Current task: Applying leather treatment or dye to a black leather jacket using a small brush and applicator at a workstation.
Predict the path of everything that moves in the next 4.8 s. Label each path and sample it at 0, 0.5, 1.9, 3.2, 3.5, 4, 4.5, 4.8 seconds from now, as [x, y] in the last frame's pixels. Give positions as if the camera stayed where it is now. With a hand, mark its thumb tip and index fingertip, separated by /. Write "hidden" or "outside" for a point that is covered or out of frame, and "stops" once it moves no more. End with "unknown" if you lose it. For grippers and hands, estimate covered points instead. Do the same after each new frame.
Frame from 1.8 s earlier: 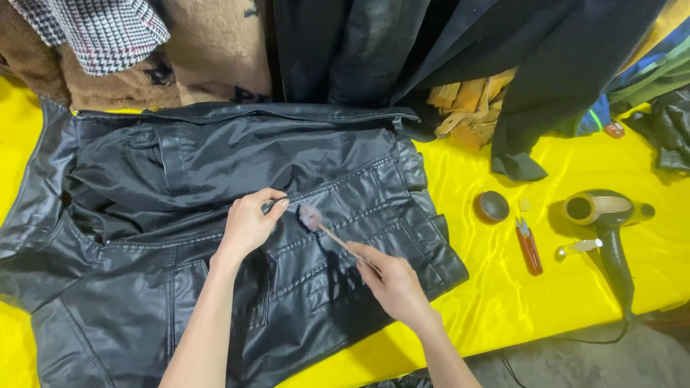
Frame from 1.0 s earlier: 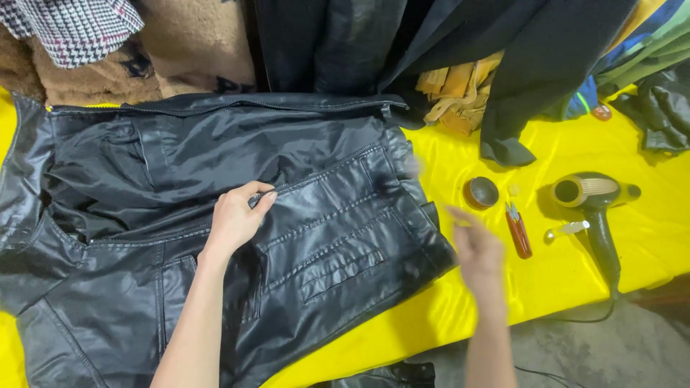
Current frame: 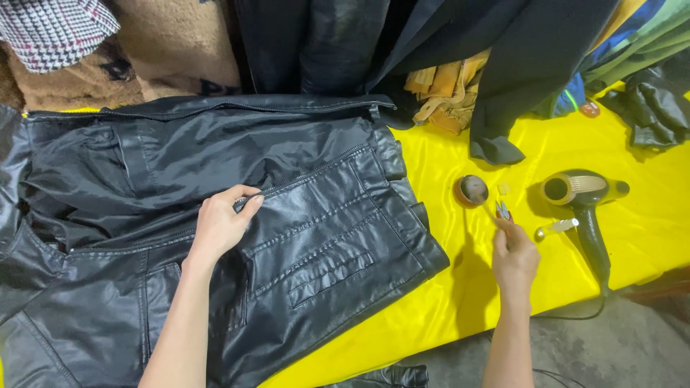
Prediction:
long-handled applicator brush with grey round tip: [487, 211] [498, 209] [342, 209] [367, 216] [336, 232] [310, 229] [334, 211] [350, 202]
right hand: [500, 232]/[496, 221] [510, 231]/[506, 223] [359, 245]/[350, 221] [385, 247]/[380, 236] [359, 254]/[351, 243] [335, 251]/[326, 241] [356, 233]/[348, 224] [371, 226]/[367, 218]

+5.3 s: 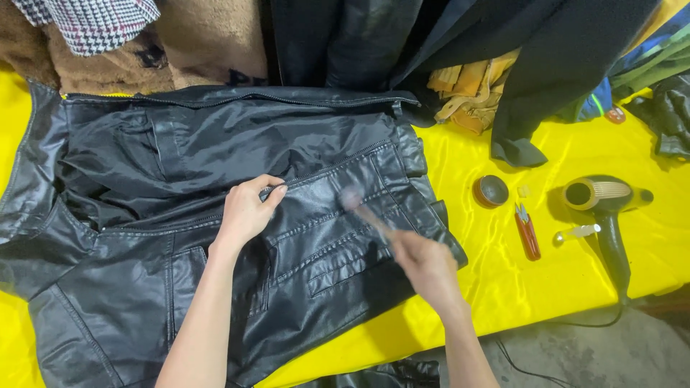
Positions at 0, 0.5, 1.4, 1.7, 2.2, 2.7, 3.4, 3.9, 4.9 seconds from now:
long-handled applicator brush with grey round tip: [374, 220] [359, 228] [339, 222] [334, 221] [344, 218] [375, 208] [349, 233] [338, 237] [386, 202]
right hand: [390, 248]/[389, 237] [379, 251]/[373, 244] [352, 254]/[353, 250] [345, 250]/[344, 246] [360, 243]/[351, 227] [393, 237]/[382, 218] [368, 259]/[357, 240] [361, 266]/[349, 247] [395, 238]/[388, 215]

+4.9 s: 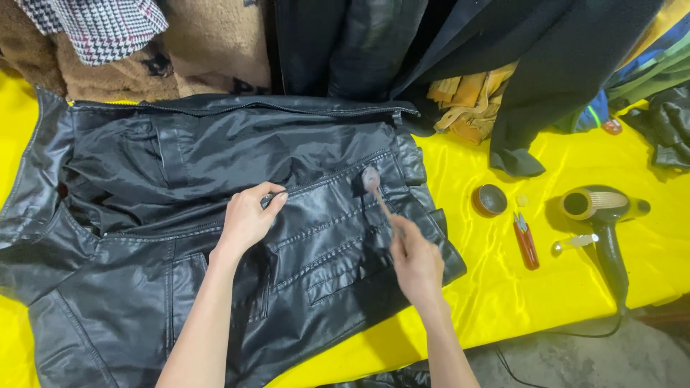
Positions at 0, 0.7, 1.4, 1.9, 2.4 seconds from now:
long-handled applicator brush with grey round tip: [385, 209] [383, 223] [330, 240] [340, 226] [361, 210]
right hand: [394, 245]/[387, 222] [398, 255]/[393, 235] [348, 271]/[338, 254] [356, 255]/[347, 239] [376, 239]/[372, 218]

